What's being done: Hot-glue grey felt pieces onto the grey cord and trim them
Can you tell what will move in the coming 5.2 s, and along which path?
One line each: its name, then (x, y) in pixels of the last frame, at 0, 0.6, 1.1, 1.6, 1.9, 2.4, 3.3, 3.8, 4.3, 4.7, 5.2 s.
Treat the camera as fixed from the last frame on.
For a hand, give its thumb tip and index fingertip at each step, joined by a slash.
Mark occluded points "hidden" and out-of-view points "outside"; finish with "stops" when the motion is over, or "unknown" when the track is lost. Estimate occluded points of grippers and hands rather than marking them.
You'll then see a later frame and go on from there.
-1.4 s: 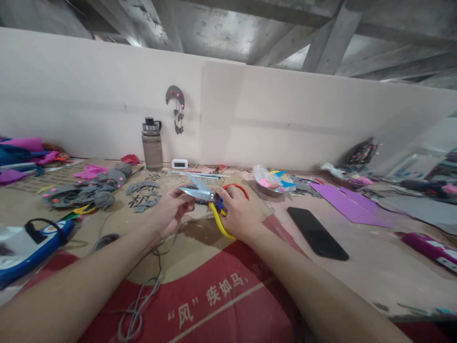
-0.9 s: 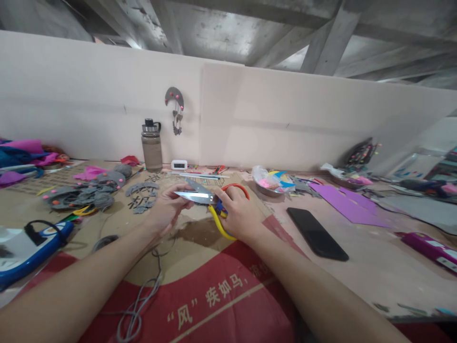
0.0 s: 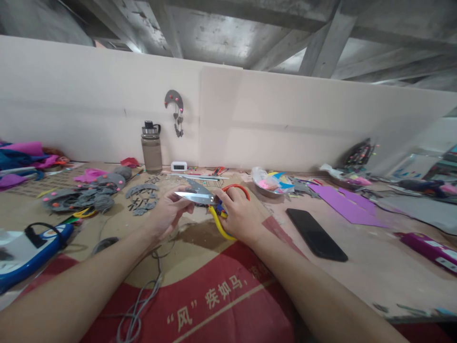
small grey felt piece: hidden (191, 198) (192, 196) (187, 188) (189, 189) (189, 192) (190, 191) (187, 194) (191, 190) (187, 191) (186, 192)
left hand: (194, 199)/(195, 193) (194, 198)/(194, 196) (195, 197)/(195, 195) (189, 192)/(186, 194) (192, 196)/(192, 194) (196, 199)/(197, 197) (192, 192)/(194, 191) (192, 199)/(194, 200) (193, 193)/(195, 192) (190, 193)/(194, 193) (192, 197)/(194, 194)

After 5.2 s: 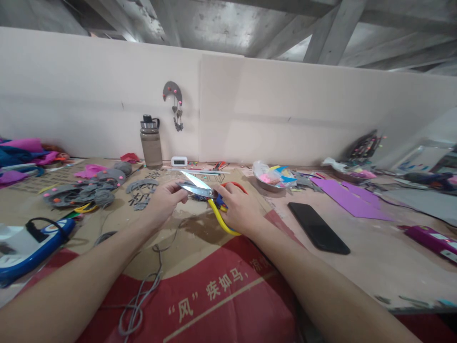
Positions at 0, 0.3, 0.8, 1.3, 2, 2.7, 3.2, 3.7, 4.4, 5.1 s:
left hand: (191, 191)/(194, 188) (192, 191)/(193, 191) (192, 190)/(192, 191) (191, 189)/(191, 189) (193, 192)/(193, 194) (194, 193)/(196, 193) (195, 195)/(194, 201) (195, 192)/(195, 196) (197, 192)/(197, 193) (193, 188)/(193, 188)

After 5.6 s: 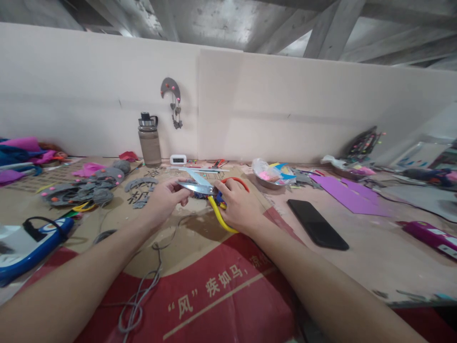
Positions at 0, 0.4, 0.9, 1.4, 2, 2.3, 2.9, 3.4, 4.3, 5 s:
left hand: (191, 191)/(195, 184) (193, 191)/(195, 186) (192, 186)/(193, 185) (193, 191)/(193, 193) (192, 192)/(193, 193) (192, 189)/(193, 189) (192, 189)/(194, 189) (191, 191)/(194, 192) (191, 186)/(192, 184) (192, 188)/(195, 186)

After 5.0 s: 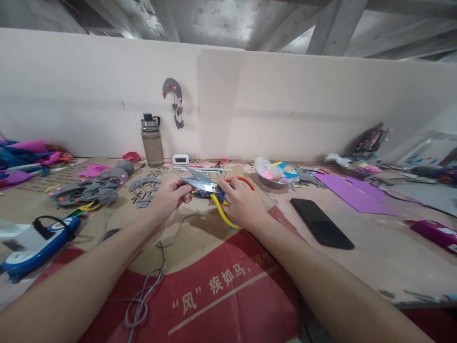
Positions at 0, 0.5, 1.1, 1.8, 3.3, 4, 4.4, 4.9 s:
right hand: (220, 198)/(217, 181) (222, 198)/(217, 183) (218, 198)/(216, 182) (217, 199)/(213, 184) (213, 198)/(215, 184) (211, 202)/(211, 188) stops

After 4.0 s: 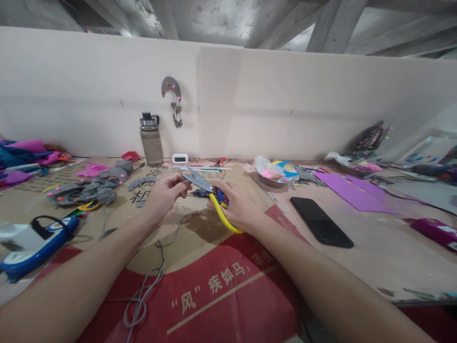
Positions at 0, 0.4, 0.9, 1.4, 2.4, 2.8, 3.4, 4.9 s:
scissors with red and yellow handles: (214, 192) (214, 193) (214, 193) (214, 189) (213, 190) (216, 189) (222, 178) (213, 188)
small grey felt piece: (187, 180) (187, 180) (187, 179) (186, 177) (185, 177) (185, 177) (201, 193) (184, 174)
left hand: (190, 185)/(193, 184) (190, 185)/(193, 183) (191, 184)/(193, 183) (189, 184)/(190, 183) (188, 181)/(190, 187) (186, 178)/(187, 188) (197, 193)/(206, 189) (187, 181)/(184, 182)
right hand: (210, 201)/(210, 187) (210, 202)/(209, 187) (211, 201)/(210, 188) (212, 196)/(213, 184) (211, 200)/(212, 185) (212, 197)/(213, 188) (213, 188)/(213, 179) (218, 200)/(213, 182)

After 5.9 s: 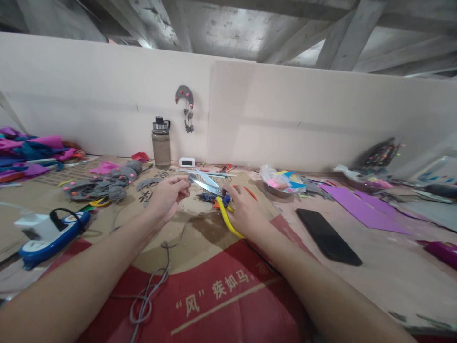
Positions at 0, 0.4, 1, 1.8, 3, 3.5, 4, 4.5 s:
right hand: (224, 205)/(221, 188) (232, 201)/(230, 186) (229, 205)/(221, 192) (229, 208)/(221, 197) (227, 205)/(222, 190) (232, 208)/(222, 195) (227, 211)/(223, 202) (224, 208)/(219, 197)

